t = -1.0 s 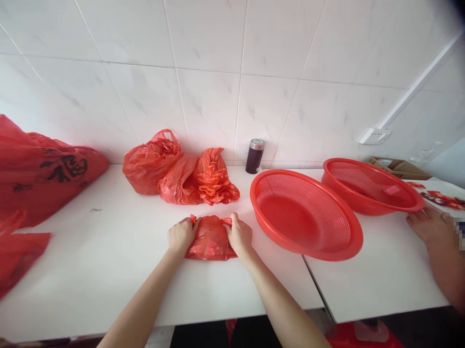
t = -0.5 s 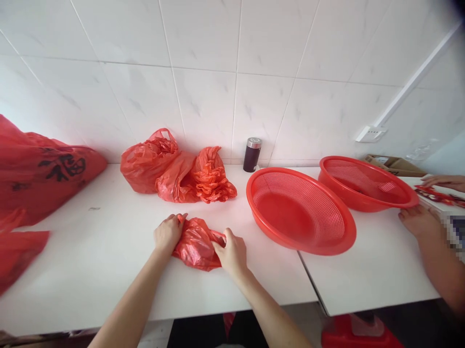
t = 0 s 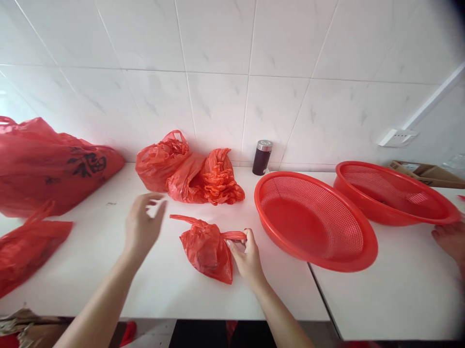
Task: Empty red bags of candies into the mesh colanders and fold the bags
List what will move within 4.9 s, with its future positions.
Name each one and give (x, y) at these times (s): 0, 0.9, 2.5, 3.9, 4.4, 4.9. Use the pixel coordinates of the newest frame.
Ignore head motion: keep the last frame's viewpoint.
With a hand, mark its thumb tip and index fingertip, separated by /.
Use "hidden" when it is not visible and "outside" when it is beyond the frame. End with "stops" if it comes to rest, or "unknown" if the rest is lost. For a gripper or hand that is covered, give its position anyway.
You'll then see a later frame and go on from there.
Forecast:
right hand: (231, 239)/(239, 238) (226, 250)/(229, 242) (272, 267)/(272, 264) (264, 267)/(265, 265) stops

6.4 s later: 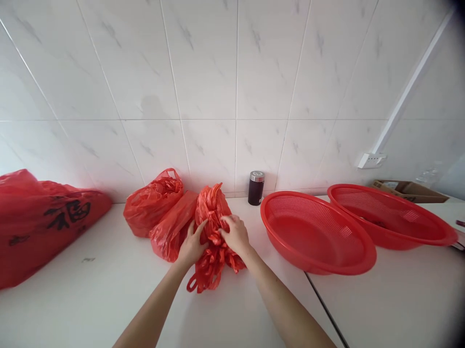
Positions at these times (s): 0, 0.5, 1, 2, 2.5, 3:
bundle of empty red plastic bags: (213, 235) (214, 234) (218, 231) (227, 236) (231, 231) (229, 231)
left hand: (206, 240)/(203, 220) (198, 234)/(196, 224) unknown
right hand: (222, 229)/(222, 219) (239, 220)/(237, 222) (238, 220)/(248, 203) (251, 224)/(256, 212) (228, 220)/(234, 209) (226, 220)/(232, 211)

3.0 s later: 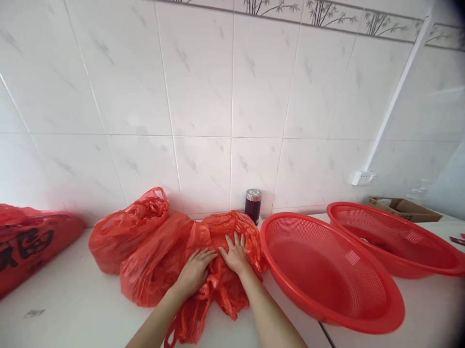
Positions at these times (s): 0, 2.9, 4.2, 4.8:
bundle of empty red plastic bags: (224, 261) (231, 274) stops
left hand: (204, 269)/(220, 254) outside outside outside
right hand: (221, 247)/(228, 235) outside outside outside

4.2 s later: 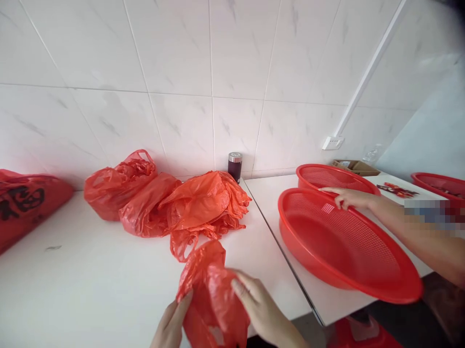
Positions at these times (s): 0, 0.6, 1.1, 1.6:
thin red plastic bag with handles: (213, 300) (225, 282) (240, 282) (222, 284)
left hand: (193, 306)/(190, 293) (202, 301)/(196, 283) (211, 292)/(215, 294) (176, 269)/(180, 264)
right hand: (235, 277)/(220, 269) (262, 253)/(260, 243) (277, 258)/(273, 254) (257, 299)/(246, 292)

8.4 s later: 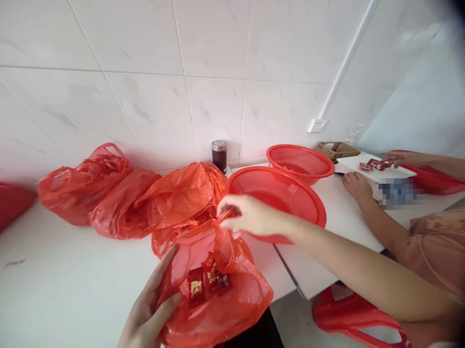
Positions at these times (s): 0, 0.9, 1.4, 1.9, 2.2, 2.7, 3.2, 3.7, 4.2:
thin red plastic bag with handles: (212, 288) (206, 294) (203, 297) (172, 312) (165, 291) (156, 305) (157, 296) (162, 307) (174, 295)
red mesh colander: (278, 200) (274, 210) (274, 205) stops
wrapped candies: (206, 280) (205, 289) (204, 294) hidden hidden hidden hidden hidden hidden
right hand: (223, 223)/(220, 218) (264, 259)/(251, 240) (248, 254)/(241, 237) (264, 207)/(263, 199) (228, 207)/(225, 198) (146, 234)/(132, 212) (166, 240)/(154, 232) (187, 237)/(178, 249) (208, 247)/(206, 257)

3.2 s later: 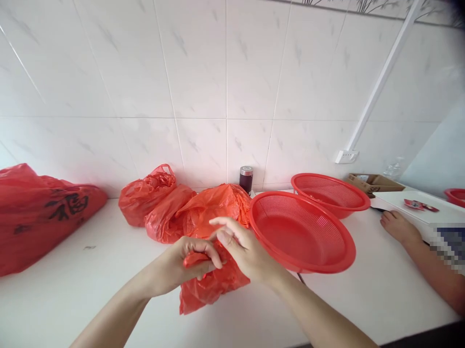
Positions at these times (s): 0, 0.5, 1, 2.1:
thin red plastic bag with handles: (211, 280) (207, 297) (207, 299) (205, 292)
left hand: (211, 265)/(216, 269) (200, 255)/(210, 246) (172, 283)/(180, 279) (163, 285)/(165, 295)
right hand: (221, 238)/(210, 231) (230, 242)/(221, 251) (238, 260)/(234, 270) (245, 253)/(241, 251)

